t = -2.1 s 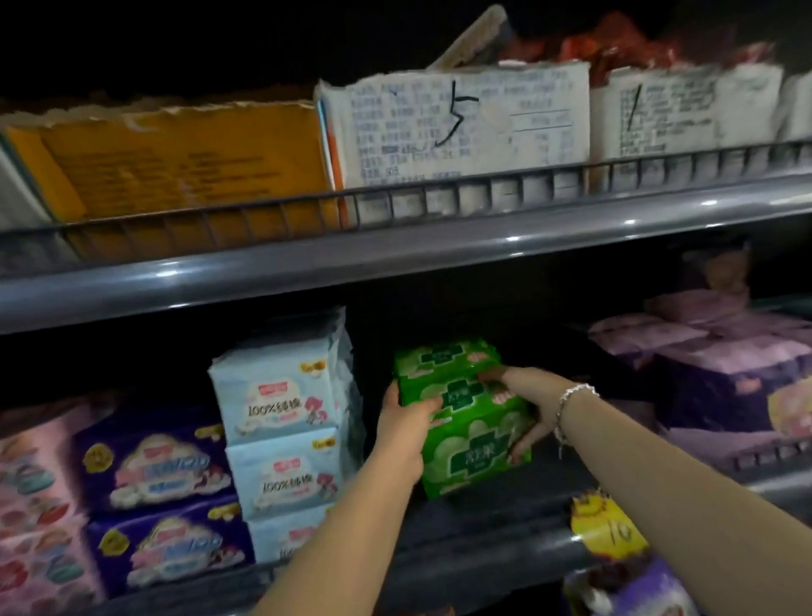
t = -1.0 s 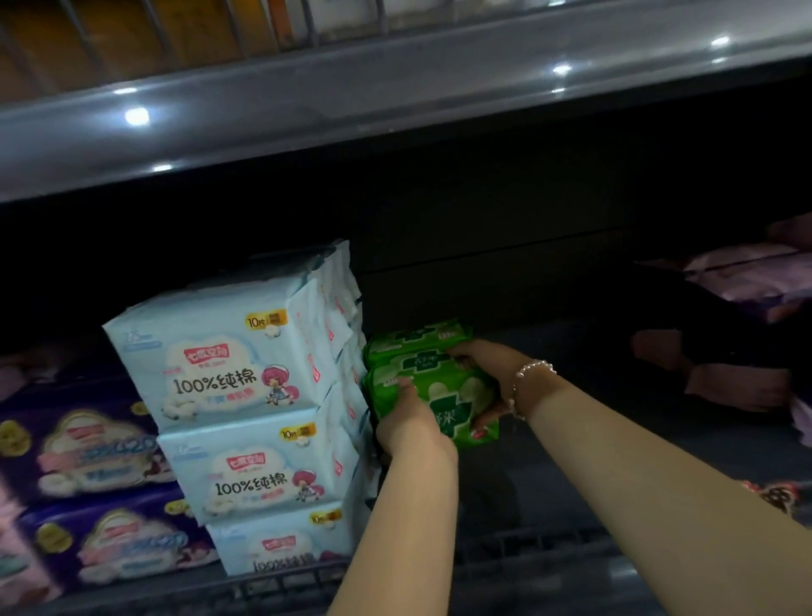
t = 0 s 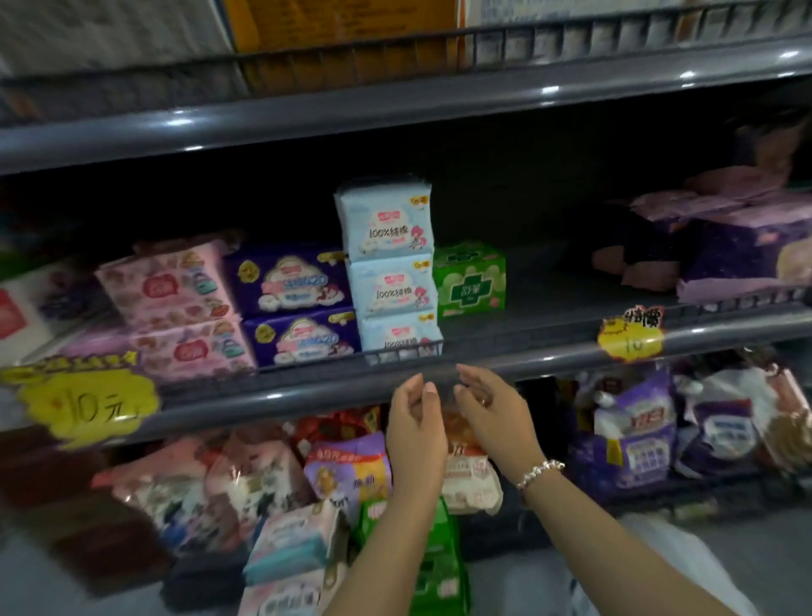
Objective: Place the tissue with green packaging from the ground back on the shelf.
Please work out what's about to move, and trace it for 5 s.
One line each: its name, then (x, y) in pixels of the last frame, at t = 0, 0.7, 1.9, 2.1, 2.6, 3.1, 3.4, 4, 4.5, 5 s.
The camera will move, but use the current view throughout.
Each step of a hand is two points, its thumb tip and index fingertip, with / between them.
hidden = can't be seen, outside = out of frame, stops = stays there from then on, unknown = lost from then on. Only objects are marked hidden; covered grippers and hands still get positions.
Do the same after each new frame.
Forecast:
green tissue pack: hidden (403, 546) (415, 604) outside outside outside outside outside outside (446, 529)
green tissue pack: (435, 587) (435, 587) (435, 587) (435, 587) (435, 587) (435, 587) outside outside outside outside
left hand: (428, 382)/(423, 369) (389, 584)/(379, 569) (389, 592)/(360, 589) (394, 614)/(376, 600) outside/(380, 598) outside outside outside outside (415, 534)/(408, 525)
right hand: (455, 388)/(454, 367) (430, 599)/(439, 567) (446, 576)/(453, 568) (446, 573)/(444, 543) outside/(435, 580) outside outside outside outside (475, 502)/(466, 508)

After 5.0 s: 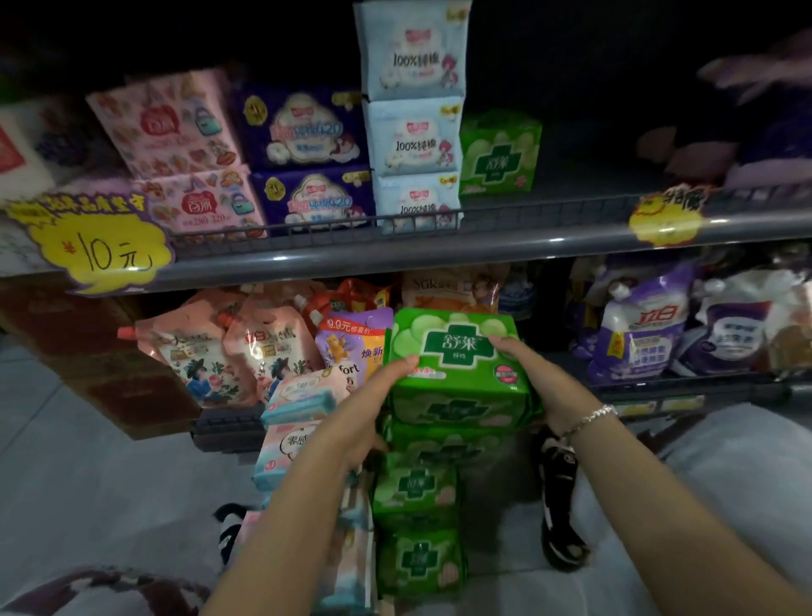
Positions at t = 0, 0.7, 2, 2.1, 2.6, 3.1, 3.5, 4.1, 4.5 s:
green tissue pack: (457, 362) (614, 49) (567, 110) (578, 99) (535, 78) (494, 70) (500, 68) stops
green tissue pack: (454, 445) (567, 177) (511, 185) stops
left hand: (430, 353)/(420, 359) (581, 39)/(574, 75) (553, 99)/(528, 84) (559, 94)/(529, 82) (512, 64)/(474, 52) (513, 74)/(472, 48) (523, 88)/(491, 53) (435, 281)/(433, 256) (408, 406)/(404, 387)
right hand: (487, 341)/(475, 353) (671, 0)/(636, 54) (600, 92)/(567, 117) (617, 70)/(592, 88) (565, 51)/(579, 30) (523, 75)/(533, 46) (544, 73)/(540, 62) (476, 276)/(469, 252) (440, 413)/(441, 399)

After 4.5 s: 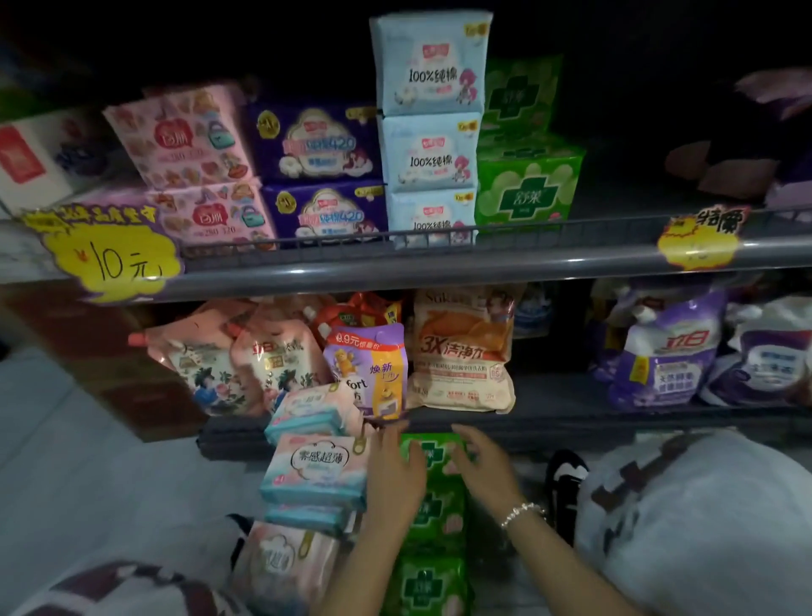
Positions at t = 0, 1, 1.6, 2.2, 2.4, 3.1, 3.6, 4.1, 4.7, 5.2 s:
pink and blue pad pack: (287, 565) (287, 565) (287, 565) (305, 581) (304, 598) (297, 593) (304, 584) (286, 570) (260, 427) (311, 412)
pink and blue pad pack: (317, 467) (317, 467) (317, 467) (317, 467) (317, 467) (332, 478) (336, 477) (334, 476) (348, 476) (344, 471)
left hand: (413, 438)/(410, 417) (420, 485)/(395, 458) (373, 466)/(377, 495) (280, 469)/(250, 489) (281, 470)/(262, 488) (250, 520)/(254, 530) (294, 541)/(272, 551) (279, 524)/(261, 547) (236, 411)/(243, 425) (292, 392)/(300, 405)
right hand: (447, 446)/(448, 429) (448, 484)/(454, 475) (429, 483)/(434, 474) (334, 538)/(357, 523) (340, 513)/(366, 510) (344, 491)/(363, 493) (348, 490)/(365, 496) (351, 482)/(366, 489) (366, 484)/(381, 485) (368, 478)/(378, 471)

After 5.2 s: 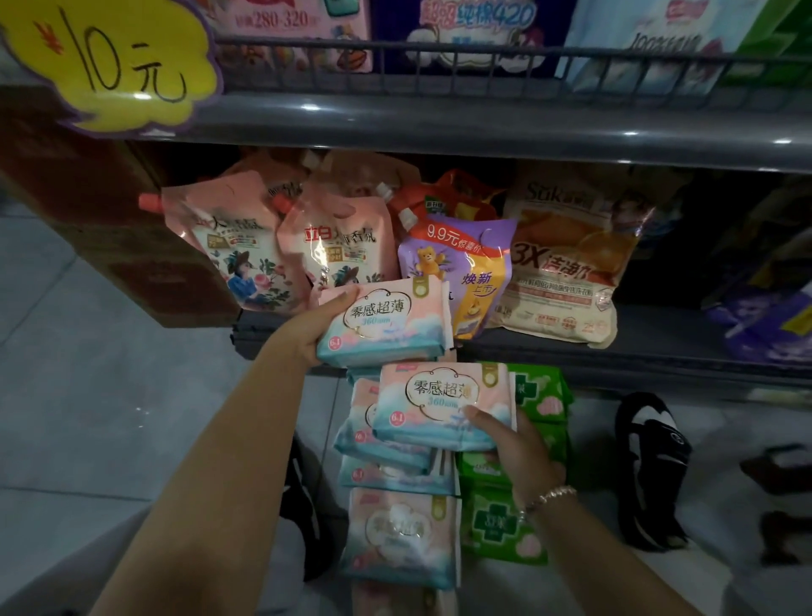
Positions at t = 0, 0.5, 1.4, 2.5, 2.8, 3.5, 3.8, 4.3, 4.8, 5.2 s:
pink and blue pad pack: (383, 320) (419, 309) (494, 252) outside outside outside outside outside outside outside
pink and blue pad pack: (444, 404) (445, 404) (605, 356) outside outside outside outside outside outside outside
left hand: (363, 293)/(369, 310) (392, 281)/(398, 301) (448, 234)/(440, 248) outside outside outside outside outside outside/(804, 4) outside
right hand: (463, 411)/(472, 402) (471, 415)/(472, 414) (663, 357)/(653, 350) outside outside outside outside outside outside outside

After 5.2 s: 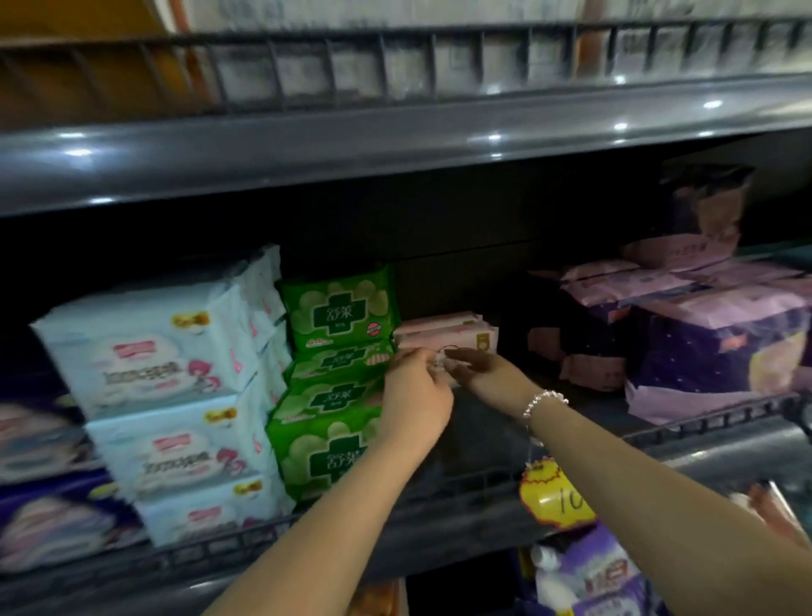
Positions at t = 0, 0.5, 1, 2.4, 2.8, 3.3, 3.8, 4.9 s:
green tissue pack: (327, 442) (372, 441) (364, 446) stops
pair of green tissue packs: hidden hidden hidden outside outside outside outside (366, 455)
left hand: (429, 365)/(436, 346) (368, 409)/(369, 373) (317, 497)/(318, 440) outside outside outside outside (312, 406)/(314, 391)
right hand: (444, 365)/(444, 356) (396, 415)/(387, 409) (352, 507)/(370, 453) outside outside outside outside (417, 355)/(409, 385)

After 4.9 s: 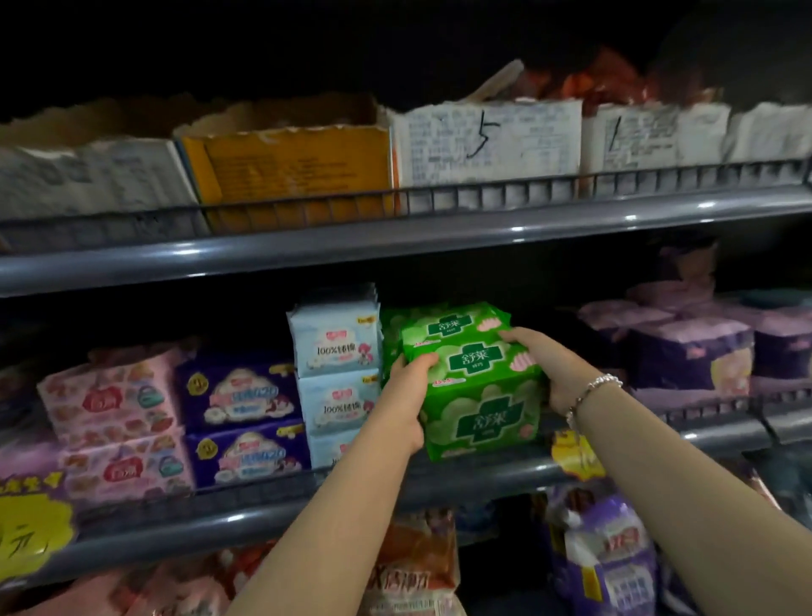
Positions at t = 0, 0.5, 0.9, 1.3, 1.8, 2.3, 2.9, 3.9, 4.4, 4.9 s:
pair of green tissue packs: (473, 378) (443, 344) (431, 343) (428, 346) (429, 349) (428, 348) (425, 351) hidden hidden hidden
left hand: (441, 358)/(432, 357) (406, 310)/(400, 334) (416, 350)/(374, 355) (429, 384)/(389, 360) (390, 385)/(385, 365) (381, 368)/(379, 350) (364, 437)/(358, 408) outside outside outside
right hand: (494, 335)/(488, 353) (458, 309)/(457, 325) (445, 338)/(448, 337) (436, 339)/(447, 337) (429, 366)/(472, 331) (428, 359)/(474, 333) (412, 436)/(445, 392) outside outside outside

